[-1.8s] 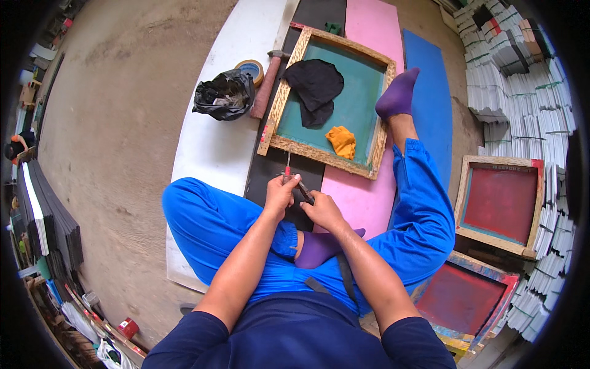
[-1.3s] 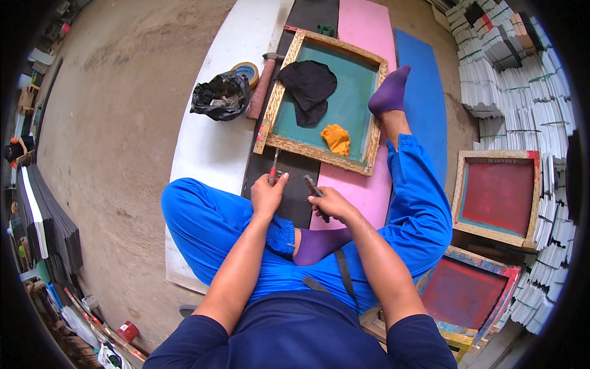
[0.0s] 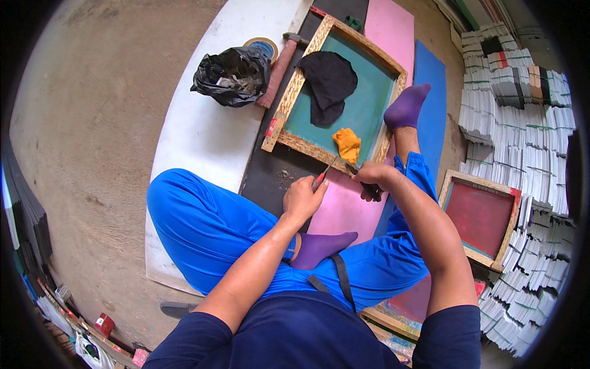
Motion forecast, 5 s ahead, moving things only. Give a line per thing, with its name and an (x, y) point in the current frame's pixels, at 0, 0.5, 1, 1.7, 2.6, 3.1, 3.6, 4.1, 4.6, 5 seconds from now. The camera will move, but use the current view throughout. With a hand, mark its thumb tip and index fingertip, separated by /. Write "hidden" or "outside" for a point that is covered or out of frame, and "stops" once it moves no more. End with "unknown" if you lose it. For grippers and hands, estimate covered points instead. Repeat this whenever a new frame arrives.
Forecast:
red-handled screwdriver: (322, 176) (319, 177) (308, 171) (306, 171) (283, 165) (281, 166) (284, 165) (284, 168) (287, 168) (296, 168)
black-handled pliers: (363, 181) (350, 185) (344, 180) (353, 188) (310, 193) (309, 196) (307, 196) (306, 196) (314, 196) (352, 190)
left hand: (327, 182)/(312, 190) (326, 182)/(312, 189) (316, 175)/(303, 183) (313, 177)/(301, 187) (294, 172)/(296, 179) (291, 172)/(294, 176) (291, 178)/(291, 176) (295, 173)/(292, 183) (299, 174)/(290, 188) (306, 175)/(296, 188)
right hand: (354, 180)/(360, 187) (345, 184)/(349, 194) (339, 176)/(340, 179) (346, 189)/(346, 187) (302, 197)/(306, 201) (302, 203)/(306, 207) (303, 203)/(313, 207) (304, 206)/(311, 204) (311, 202)/(320, 201) (344, 192)/(347, 194)

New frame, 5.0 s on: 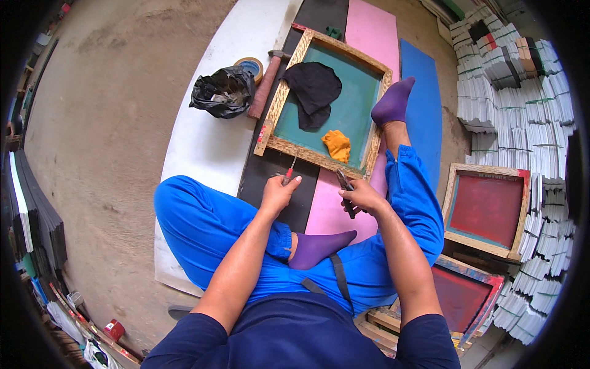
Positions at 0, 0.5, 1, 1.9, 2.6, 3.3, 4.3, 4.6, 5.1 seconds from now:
red-handled screwdriver: (290, 172) (298, 173) (300, 174) (310, 179) (314, 180) (307, 179) stops
black-handled pliers: (348, 190) (347, 183) (352, 183) (350, 183) (344, 184) (343, 194) (336, 188) (338, 184) (334, 183)
left hand: (300, 177)/(292, 191) (306, 179)/(295, 192) (307, 179)/(297, 192) (316, 185)/(305, 195) (320, 184)/(308, 196) (314, 184)/(305, 195) stops
right hand: (340, 192)/(343, 195) (340, 185)/(345, 187) (345, 184)/(349, 188) (344, 185)/(352, 192) (345, 192)/(345, 196) (337, 202)/(336, 196) (329, 190)/(330, 189) (331, 186)/(333, 186) (328, 184)/(331, 190)

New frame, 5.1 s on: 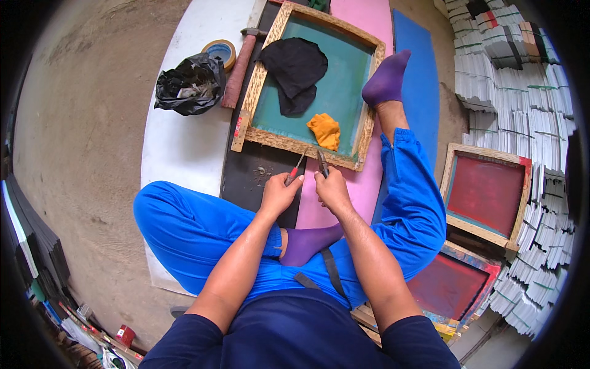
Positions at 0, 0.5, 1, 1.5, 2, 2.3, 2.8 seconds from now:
red-handled screwdriver: (295, 171) (288, 169) (265, 165) (247, 162) (272, 166) (274, 164) (279, 165)
black-handled pliers: (324, 171) (318, 171) (288, 188) (294, 187) (329, 169) stops
left hand: (302, 177)/(293, 187) (296, 176)/(287, 186) (276, 169)/(278, 176) (264, 171)/(255, 178) (283, 175)/(271, 185) (285, 174)/(273, 185) (291, 172)/(279, 185)
right hand: (318, 172)/(321, 178) (313, 171)/(316, 176) (286, 194)/(292, 189) (290, 192)/(291, 190) (322, 170)/(325, 172) stops

